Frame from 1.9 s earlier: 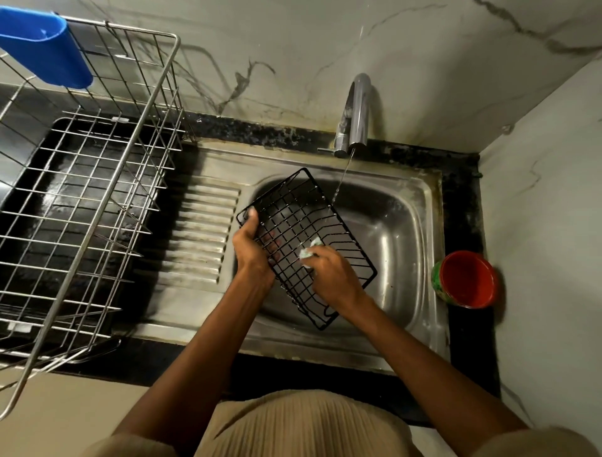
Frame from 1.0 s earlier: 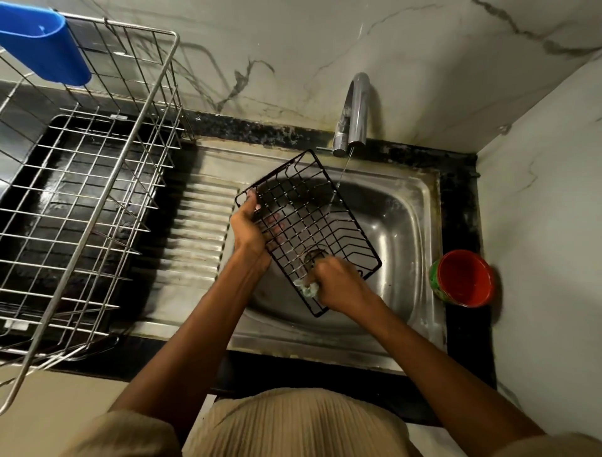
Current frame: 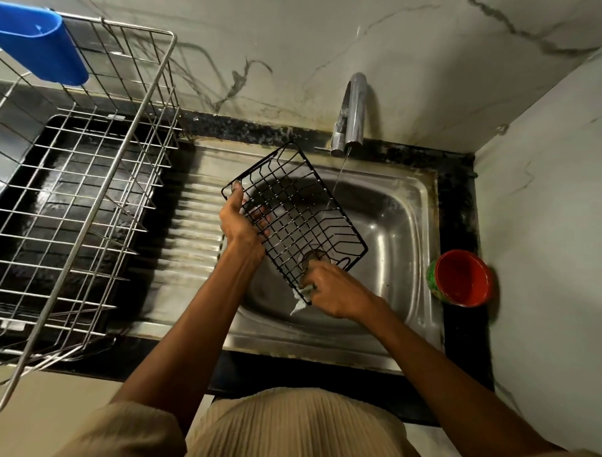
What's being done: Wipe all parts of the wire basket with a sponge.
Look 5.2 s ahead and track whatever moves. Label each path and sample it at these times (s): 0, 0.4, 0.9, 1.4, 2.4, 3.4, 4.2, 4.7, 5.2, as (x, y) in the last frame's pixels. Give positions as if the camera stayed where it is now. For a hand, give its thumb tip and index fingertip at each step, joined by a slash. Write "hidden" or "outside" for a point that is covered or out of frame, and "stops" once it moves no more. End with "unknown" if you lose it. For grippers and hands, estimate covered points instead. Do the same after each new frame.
black wire basket: (293, 223) (298, 216) (293, 221) (298, 229) (300, 228) (299, 238) (299, 227) (329, 232) (308, 222)
small pale green sponge cloth: (301, 296) (298, 291) (323, 256) (303, 267) (290, 282) (304, 258) (289, 263) (283, 215) (305, 246)
left hand: (244, 185)/(257, 199) (246, 181)/(260, 191) (240, 183)/(253, 192) (246, 193)/(263, 209) (292, 251)/(256, 222) (279, 267)/(272, 241) (278, 248)/(265, 231) (298, 235)/(296, 233) (288, 214)/(276, 222)
right hand: (308, 288)/(302, 286) (313, 288)/(305, 290) (317, 248)/(318, 256) (308, 275)/(304, 249) (303, 289)/(289, 282) (307, 261)/(308, 257) (298, 271)/(291, 262) (294, 221)/(288, 216) (316, 244)/(314, 236)

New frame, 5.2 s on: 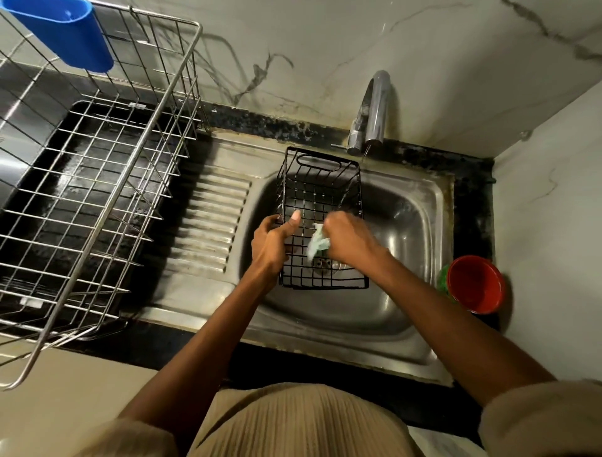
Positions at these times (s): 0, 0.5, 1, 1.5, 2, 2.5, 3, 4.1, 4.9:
black wire basket: (322, 219) (315, 213) (307, 200) (311, 203) (305, 193) (304, 191) (309, 200) (317, 204) (310, 217)
small pale green sponge cloth: (317, 242) (317, 229) (314, 219) (304, 231) (311, 231) (303, 256) (305, 268) (305, 268) hidden
left hand: (303, 209)/(289, 217) (298, 216)/(284, 212) (289, 214)/(280, 206) (290, 217)/(279, 209) (285, 210)/(275, 202) (289, 207)/(269, 195) (294, 215)/(273, 201) (300, 210)/(278, 199) (295, 210)/(285, 215)
right hand: (328, 241)/(327, 233) (329, 240)/(324, 236) (317, 240)/(318, 208) (299, 254)/(298, 247) (316, 244)/(315, 235) (307, 253)/(303, 250) (309, 268)/(301, 261) (304, 274)/(290, 274) (331, 269)/(312, 279)

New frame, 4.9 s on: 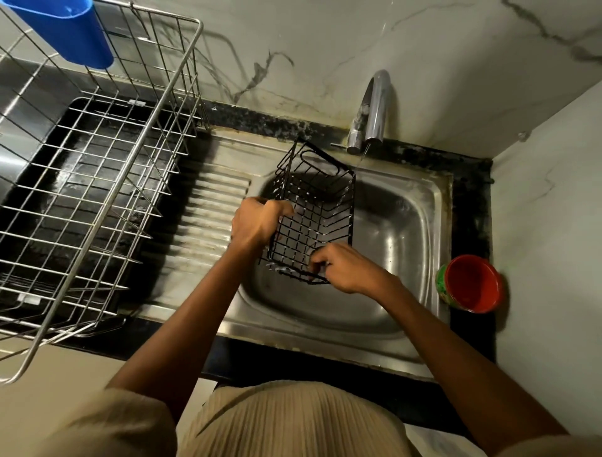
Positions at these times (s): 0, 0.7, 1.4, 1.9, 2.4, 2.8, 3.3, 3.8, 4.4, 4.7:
black wire basket: (309, 215) (314, 260) (324, 252) (328, 250) (325, 248) (320, 258) (320, 270) (317, 262) (322, 243) (332, 238)
small pale green sponge cloth: hidden hidden (341, 216) (340, 208) (359, 225) (351, 233) (325, 230) (314, 259) (285, 279) (292, 270)
left hand: (294, 208)/(284, 213) (298, 205)/(293, 223) (313, 226)/(323, 241) (310, 230)/(327, 236) (300, 236)/(317, 243) (319, 243)/(326, 243) (322, 220)/(323, 212) (288, 240)/(292, 245) (270, 251)/(270, 226) (274, 251)/(275, 222)
right hand: (330, 267)/(311, 277) (343, 235)/(353, 242) (350, 229)/(341, 204) (358, 221)/(345, 199) (363, 239)/(352, 221) (362, 233)/(341, 229) (329, 227)/(337, 255) (309, 256)/(309, 268) (289, 291)/(286, 282) (295, 275)/(294, 269)

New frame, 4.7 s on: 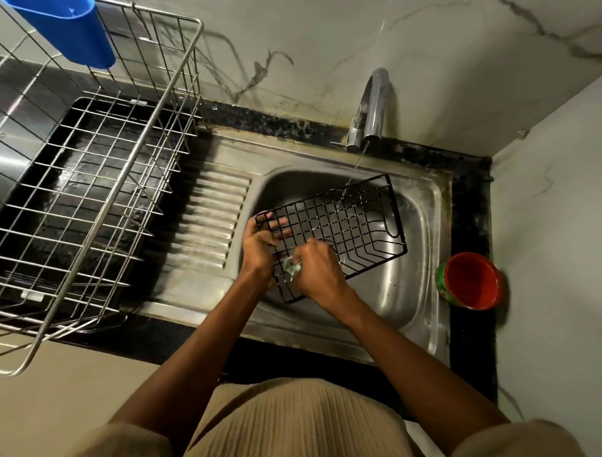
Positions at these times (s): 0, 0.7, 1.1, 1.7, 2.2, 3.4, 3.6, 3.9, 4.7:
black wire basket: (332, 236) (336, 241) (342, 241) (329, 242) (324, 243) (315, 237) (312, 232) (309, 218) (306, 216)
small pale green sponge cloth: (292, 268) (285, 267) (293, 269) (309, 266) (311, 275) (315, 256) (310, 261) (302, 269) (309, 269)
left hand: (275, 248)/(275, 219) (280, 242)/(280, 212) (285, 239)/(287, 207) (278, 236)/(278, 203) (275, 234)/(277, 202) (316, 224)/(296, 236) (306, 240)/(301, 247) (295, 231)/(283, 230) (296, 228)/(283, 230)
right hand: (295, 273)/(295, 266) (286, 281)/(281, 264) (295, 270)/(285, 263) (321, 270)/(304, 264) (316, 276)/(300, 274) (312, 257)/(305, 246) (302, 268)/(298, 257) (299, 280)/(296, 264) (313, 291)/(312, 282)

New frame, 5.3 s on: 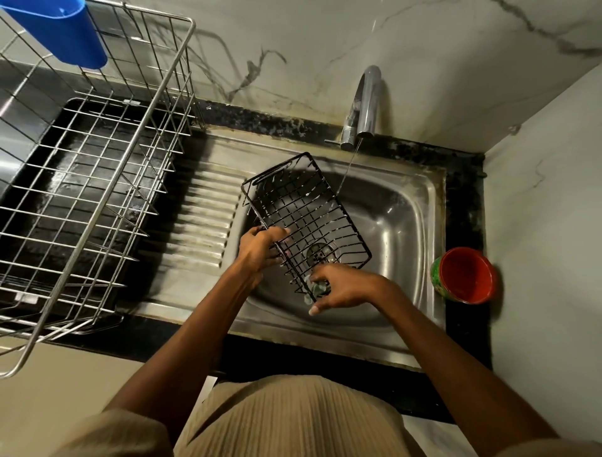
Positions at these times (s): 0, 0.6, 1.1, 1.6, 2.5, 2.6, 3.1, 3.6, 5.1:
black wire basket: (307, 224) (317, 234) (329, 248) (331, 250) (328, 243) (325, 241) (328, 238) (316, 228) (319, 236)
small pale green sponge cloth: (316, 289) (344, 228) (347, 205) (334, 215) (329, 206) (355, 205) (358, 201) (350, 200) (349, 210)
left hand: (291, 231)/(279, 231) (291, 217)/(304, 238) (337, 219)/(336, 245) (307, 208)/(324, 221) (293, 204)/(309, 215) (290, 203)/(304, 221) (293, 200)/(305, 217) (275, 193)/(295, 198) (269, 197)/(281, 212)
right hand: (310, 313)/(310, 289) (328, 229)/(340, 245) (345, 183)/(346, 208) (341, 218)/(319, 194) (336, 203)/(312, 186) (364, 200)/(347, 183) (371, 193)/(353, 179) (357, 228)/(327, 189) (347, 180)/(334, 179)

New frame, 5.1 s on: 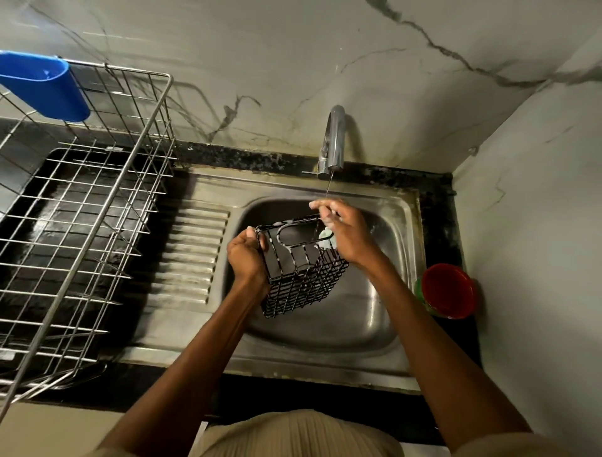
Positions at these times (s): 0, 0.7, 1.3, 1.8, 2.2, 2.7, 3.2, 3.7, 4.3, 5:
black wire basket: (301, 265) (302, 267) (322, 279) (321, 260) (317, 265) (313, 262) (310, 268) (295, 249) (307, 256) (309, 252)
small pale green sponge cloth: (327, 237) (342, 236) (315, 238) (343, 226) (333, 240) (336, 237) (338, 255) (332, 245) (326, 233) (329, 240)
left hand: (251, 230)/(263, 244) (254, 237)/(273, 253) (318, 263)/(322, 264) (312, 262)/(320, 242) (313, 283)/(327, 266) (321, 279)/(323, 266) (323, 277)/(338, 266) (309, 254)/(321, 244) (317, 280)/(331, 265) (316, 305)/(337, 271)
right hand: (323, 209)/(311, 209) (359, 239)/(341, 223) (320, 245)/(308, 229) (356, 241)/(346, 216) (341, 240)/(326, 230) (345, 242)/(325, 230) (334, 251)/(333, 261) (312, 265)/(303, 236) (334, 243)/(318, 210) (342, 232)/(335, 224)

